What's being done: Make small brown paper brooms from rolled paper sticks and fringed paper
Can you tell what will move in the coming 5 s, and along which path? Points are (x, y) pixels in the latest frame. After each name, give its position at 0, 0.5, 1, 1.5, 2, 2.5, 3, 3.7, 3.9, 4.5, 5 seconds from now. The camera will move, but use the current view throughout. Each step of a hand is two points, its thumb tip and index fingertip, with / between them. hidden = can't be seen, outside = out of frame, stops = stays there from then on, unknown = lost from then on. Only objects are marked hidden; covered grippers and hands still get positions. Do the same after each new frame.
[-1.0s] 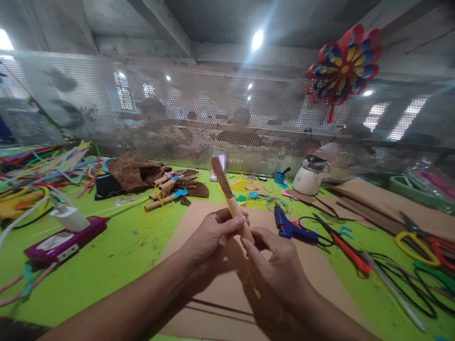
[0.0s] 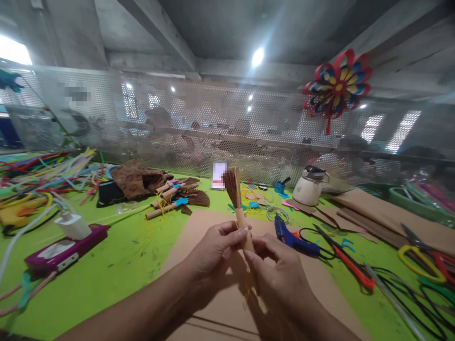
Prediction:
small brown paper broom with yellow string: (242, 224) (240, 226) (239, 227) (236, 227) (237, 224) (243, 224) (242, 224) (229, 221) (226, 222) (227, 221) (221, 219)
left hand: (248, 231)/(249, 232) (247, 232)/(245, 237) (248, 232)/(245, 238) (247, 232)/(240, 241) (247, 230)/(241, 239) (252, 240)/(251, 238) (251, 240)/(250, 242) (239, 224)/(235, 227) (237, 220)/(232, 224) (238, 222)/(234, 225) (234, 218)/(227, 223)
right hand: (249, 253)/(243, 250) (241, 252)/(240, 258) (240, 253)/(246, 265) (238, 253)/(247, 271) (238, 255)/(250, 272) (244, 253)/(256, 269) (243, 253)/(253, 270) (251, 246)/(252, 257) (248, 258)/(243, 263) (243, 254)/(243, 252) (244, 269)/(239, 269)

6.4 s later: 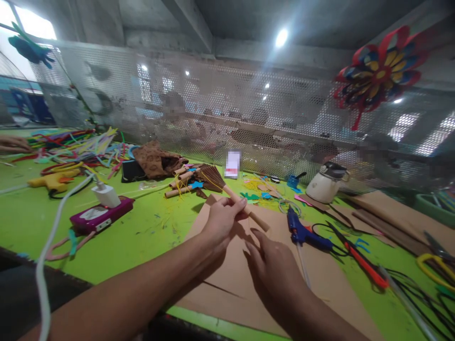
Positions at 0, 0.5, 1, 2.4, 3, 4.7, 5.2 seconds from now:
small brown paper broom with yellow string: (235, 197) (234, 196) (242, 202) (244, 202) (262, 218) (279, 232) (281, 232)
left hand: (249, 200)/(243, 205) (246, 200)/(241, 203) (251, 203)/(248, 207) (255, 203)/(253, 207) (271, 224)/(275, 224) (280, 252)/(292, 254) (282, 256)/(288, 259)
right hand: (253, 245)/(248, 234) (260, 249)/(256, 256) (283, 227)/(285, 241) (276, 227)/(282, 250) (281, 215)/(273, 216) (308, 176)/(310, 179) (305, 178)/(306, 179)

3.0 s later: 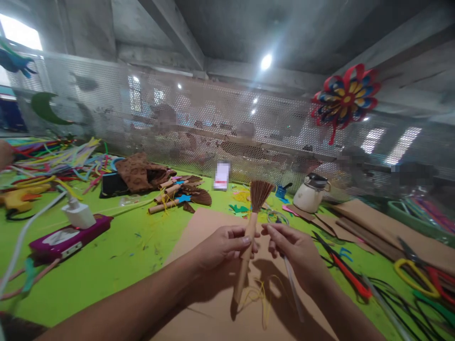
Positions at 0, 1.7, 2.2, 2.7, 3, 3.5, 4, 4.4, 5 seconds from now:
small brown paper broom with yellow string: (250, 234) (266, 249) (268, 249) (255, 238) (253, 236) (256, 238) (258, 241) (261, 245) (265, 248)
left hand: (258, 240)/(263, 240) (268, 271)/(280, 272) (269, 275)/(276, 278) (259, 247)/(266, 248) (258, 243)/(265, 244) (264, 247)/(272, 244) (265, 249)/(265, 253) (265, 251)/(277, 252) (264, 255)/(273, 260)
right hand: (268, 230)/(262, 231) (290, 191)/(294, 194) (289, 193)/(290, 194) (277, 226)/(279, 238) (264, 243)/(250, 240) (262, 241)/(253, 241) (262, 238)/(259, 238) (269, 241)/(256, 248) (268, 246)/(258, 238)

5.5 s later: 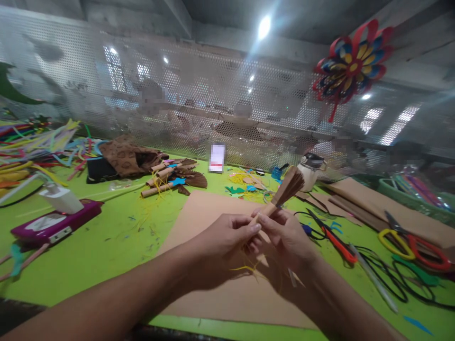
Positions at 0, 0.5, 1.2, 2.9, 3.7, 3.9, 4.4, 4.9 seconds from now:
small brown paper broom with yellow string: (264, 214) (255, 214) (258, 217) (204, 184) (221, 189) (223, 190) (237, 200) (241, 205)
left hand: (263, 227)/(265, 240) (258, 224)/(253, 240) (257, 221)/(257, 242) (209, 184)/(212, 186) (225, 192)/(231, 195) (224, 192)/(232, 195) (241, 207)/(247, 210) (247, 210)/(251, 215)
right hand: (261, 218)/(257, 217) (264, 211)/(253, 219) (256, 216)/(256, 227) (249, 331)/outside (233, 243)/(238, 255) (246, 234)/(247, 251) (235, 243)/(233, 256) (239, 244)/(237, 250)

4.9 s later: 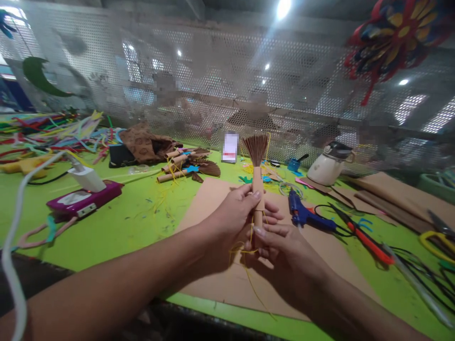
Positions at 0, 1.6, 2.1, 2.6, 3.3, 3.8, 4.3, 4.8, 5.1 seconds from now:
small brown paper broom with yellow string: (258, 189) (240, 176) (235, 169) (244, 170) (268, 187) (272, 187) (272, 192) (271, 192) (269, 192)
left hand: (263, 195)/(269, 201) (244, 179)/(250, 183) (242, 175)/(244, 177) (249, 181)/(252, 187) (260, 189)/(278, 201) (270, 197)/(278, 212) (277, 224)/(279, 211) (284, 217)/(277, 219) (282, 216)/(282, 213)
right hand: (255, 230)/(253, 236) (254, 306)/(246, 312) (317, 216)/(307, 235) (265, 201)/(261, 210) (276, 189)/(257, 190) (275, 190)/(260, 191) (264, 195)/(259, 195) (269, 196)/(259, 193) (279, 191)/(266, 195)

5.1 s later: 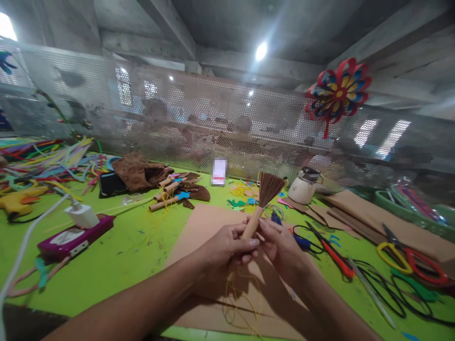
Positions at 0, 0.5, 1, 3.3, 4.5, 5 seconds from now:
small brown paper broom with yellow string: (252, 224) (255, 225) (259, 224) (226, 215) (223, 217) (205, 223)
left hand: (263, 244)/(264, 240) (263, 246)/(261, 245) (260, 236)/(266, 246) (233, 216)/(229, 219) (226, 220)/(224, 225) (207, 227)/(204, 230)
right hand: (259, 223)/(250, 225) (258, 224)/(248, 222) (258, 224)/(254, 229) (293, 336)/(272, 320) (321, 201)/(322, 198) (296, 207)/(298, 203)

